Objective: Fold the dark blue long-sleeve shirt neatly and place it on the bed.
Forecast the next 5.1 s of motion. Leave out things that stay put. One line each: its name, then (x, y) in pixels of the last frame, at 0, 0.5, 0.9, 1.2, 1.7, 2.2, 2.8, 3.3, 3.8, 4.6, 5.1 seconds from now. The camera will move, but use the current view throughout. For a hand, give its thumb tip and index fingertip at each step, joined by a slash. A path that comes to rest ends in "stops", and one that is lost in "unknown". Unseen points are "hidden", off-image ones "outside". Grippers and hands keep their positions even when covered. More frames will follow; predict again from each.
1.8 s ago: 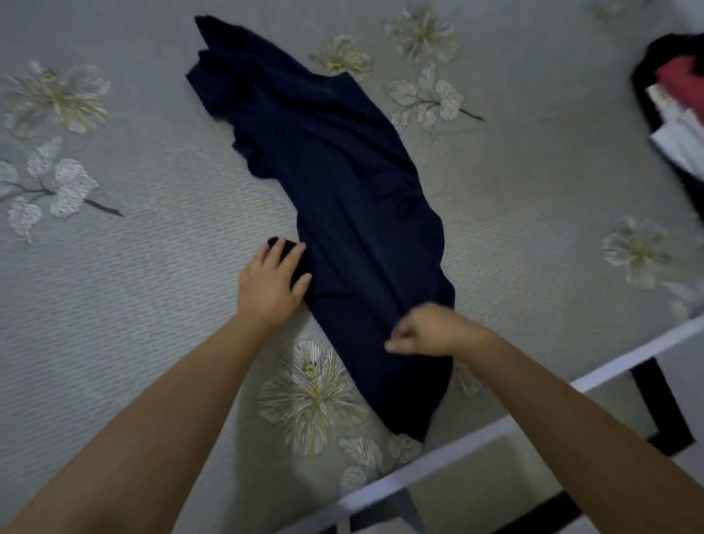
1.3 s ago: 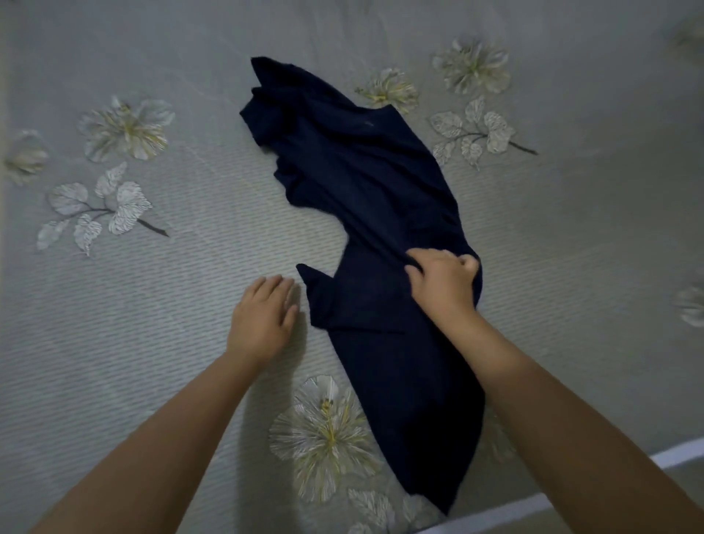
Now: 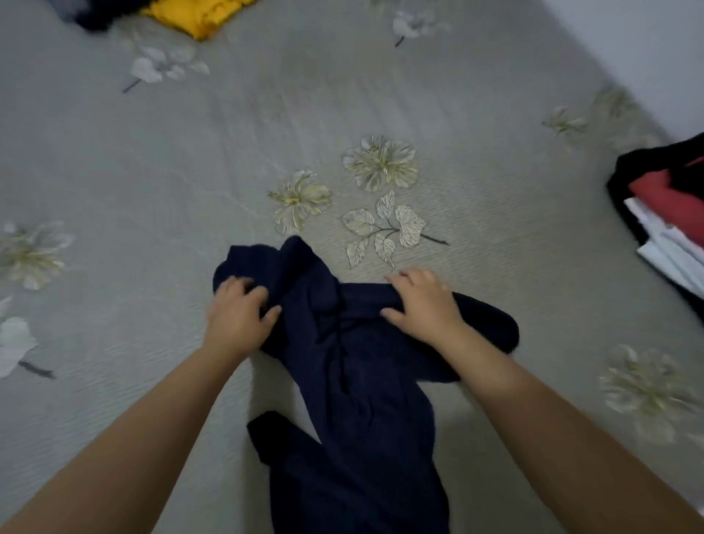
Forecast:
dark blue long-sleeve shirt: (357, 391) (332, 412) (339, 387) (331, 392) (350, 404) (319, 342) hidden hidden hidden (190, 396) (235, 382)
left hand: (275, 304)/(260, 309) (154, 392)/(145, 382) (235, 318)/(225, 295) (216, 359)/(181, 328) (299, 332)/(295, 306) outside unknown
right hand: (383, 306)/(389, 274) (462, 322)/(472, 325) (321, 308)/(331, 270) (374, 286)/(389, 293) (398, 323)/(399, 288) (398, 138)/(380, 28) unknown

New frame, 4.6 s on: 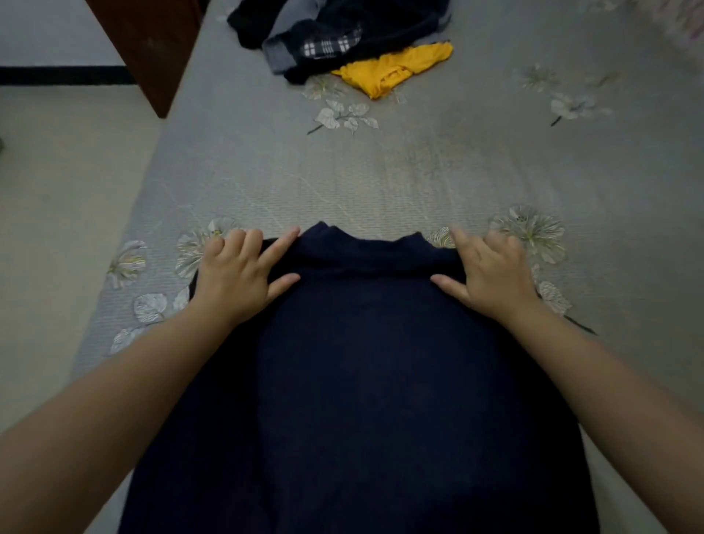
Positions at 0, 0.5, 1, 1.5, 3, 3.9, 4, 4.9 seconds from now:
dark blue long-sleeve shirt: (368, 424) (361, 412) (358, 405) (361, 399) (496, 351) (479, 380) (467, 394) (302, 457)
left hand: (302, 256)/(283, 235) (362, 311)/(348, 282) (379, 325)/(362, 293) (438, 335)/(419, 301) (650, 385)/(596, 346) (650, 404)/(601, 374) (594, 391)/(547, 364) (222, 399)/(197, 365)
right hand: (430, 267)/(460, 235) (475, 328)/(514, 309) (571, 334)/(600, 319) (571, 330)/(601, 315) outside outside outside (271, 304)/(295, 272)

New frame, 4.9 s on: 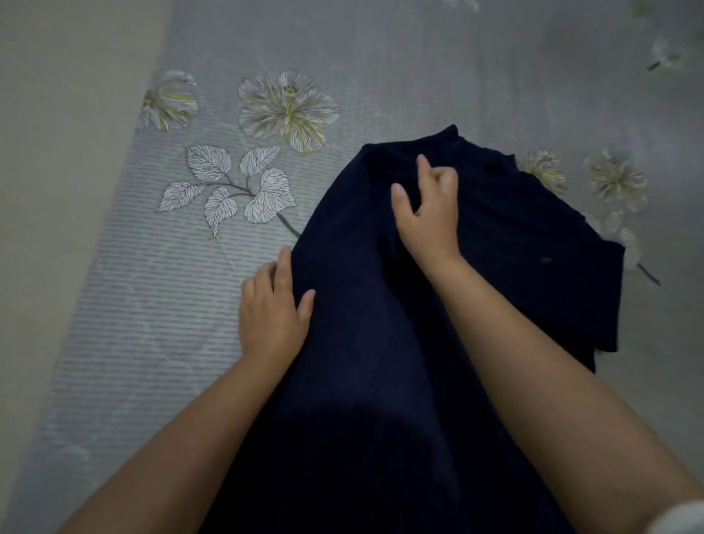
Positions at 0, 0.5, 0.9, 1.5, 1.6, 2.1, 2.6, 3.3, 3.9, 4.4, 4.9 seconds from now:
dark blue long-sleeve shirt: (412, 358) (424, 358) (433, 341) (431, 357) (424, 357) (406, 340) (400, 327) (408, 332) (409, 331) (401, 339) (401, 339)
left hand: (308, 288)/(279, 244) (264, 284)/(240, 231) (151, 224)/(86, 177) (210, 270)/(155, 231) (286, 237)/(235, 179) (558, 262)/(512, 213) (365, 261)/(366, 213) (372, 194)/(371, 167) (409, 141)/(367, 133) (407, 181)/(386, 160) (366, 271)/(340, 233)
right hand: (396, 185)/(427, 152) (380, 251)/(389, 223) (340, 267)/(356, 229) (418, 314)/(442, 279) (468, 328)/(489, 295) (631, 355)/(644, 334) (572, 281)/(593, 270) (577, 284)/(598, 270) (582, 250)/(598, 247) (558, 252)/(572, 245) (579, 353)/(605, 342)

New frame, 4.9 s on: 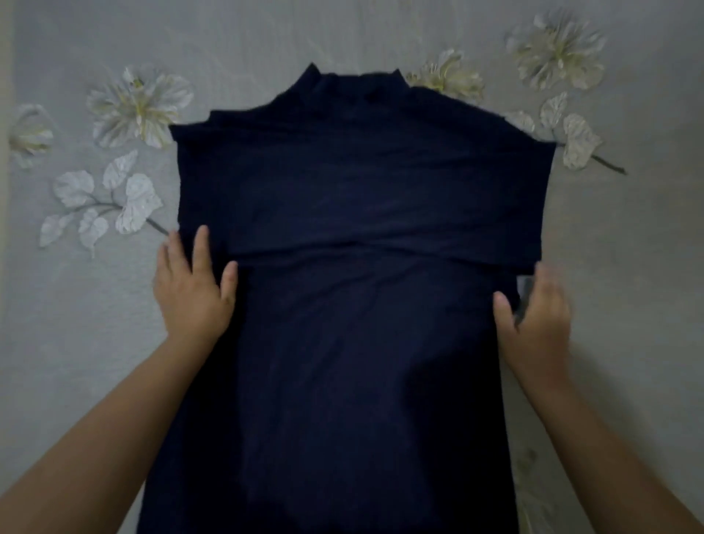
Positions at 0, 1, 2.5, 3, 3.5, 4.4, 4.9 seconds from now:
dark blue long-sleeve shirt: (352, 308) (355, 341) (353, 407) (371, 311) (367, 283) (544, 421) (582, 426)
left hand: (234, 261)/(198, 229) outside/(120, 519) (126, 475)/(82, 422) (180, 173)/(181, 179) (350, 246)/(332, 211) (619, 314)/(637, 279) (670, 349)/(685, 311)
right hand: (496, 292)/(534, 270) outside (614, 511)/(644, 463) (587, 210)/(576, 201) (527, 316)/(568, 300) outside outside

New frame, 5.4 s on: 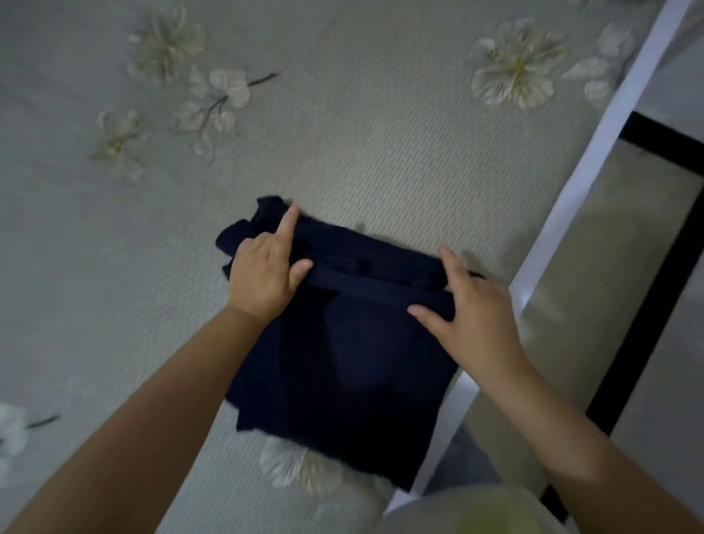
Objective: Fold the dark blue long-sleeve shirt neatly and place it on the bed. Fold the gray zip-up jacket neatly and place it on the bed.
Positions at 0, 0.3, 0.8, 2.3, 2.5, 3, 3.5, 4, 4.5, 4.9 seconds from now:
dark blue long-sleeve shirt: (347, 341) (310, 382) (296, 399) outside outside outside outside outside hidden hidden
left hand: (315, 239)/(284, 211) (257, 377)/(243, 338) (195, 380)/(169, 344) outside outside outside outside outside unknown
right hand: (406, 307)/(438, 243) (381, 468)/(374, 417) (403, 469)/(438, 429) outside outside outside outside outside unknown

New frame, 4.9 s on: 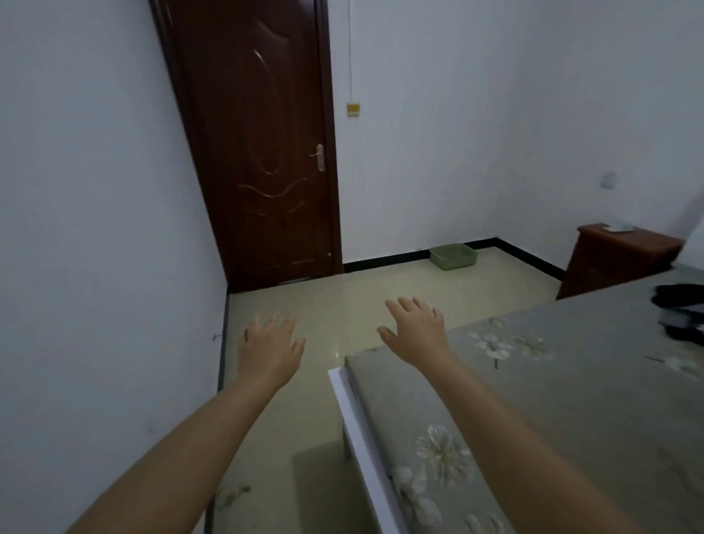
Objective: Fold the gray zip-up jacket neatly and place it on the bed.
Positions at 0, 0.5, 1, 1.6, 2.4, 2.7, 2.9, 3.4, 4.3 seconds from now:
gray jacket with dark lining: (688, 319) (688, 319) (688, 319) (688, 319) (688, 319) (688, 319) (688, 319) (688, 319) outside
left hand: (300, 333)/(290, 309) (276, 263)/(271, 249) (285, 205)/(281, 196) (374, 186)/(378, 180) (528, 180)/(535, 175) (586, 184)/(597, 179) (621, 197)/(635, 193) outside outside
right hand: (378, 325)/(385, 296) (325, 263)/(331, 248) (320, 209)/(325, 200) (394, 200)/(403, 195) (548, 199)/(563, 193) (601, 206)/(620, 203) (639, 222)/(661, 222) outside outside

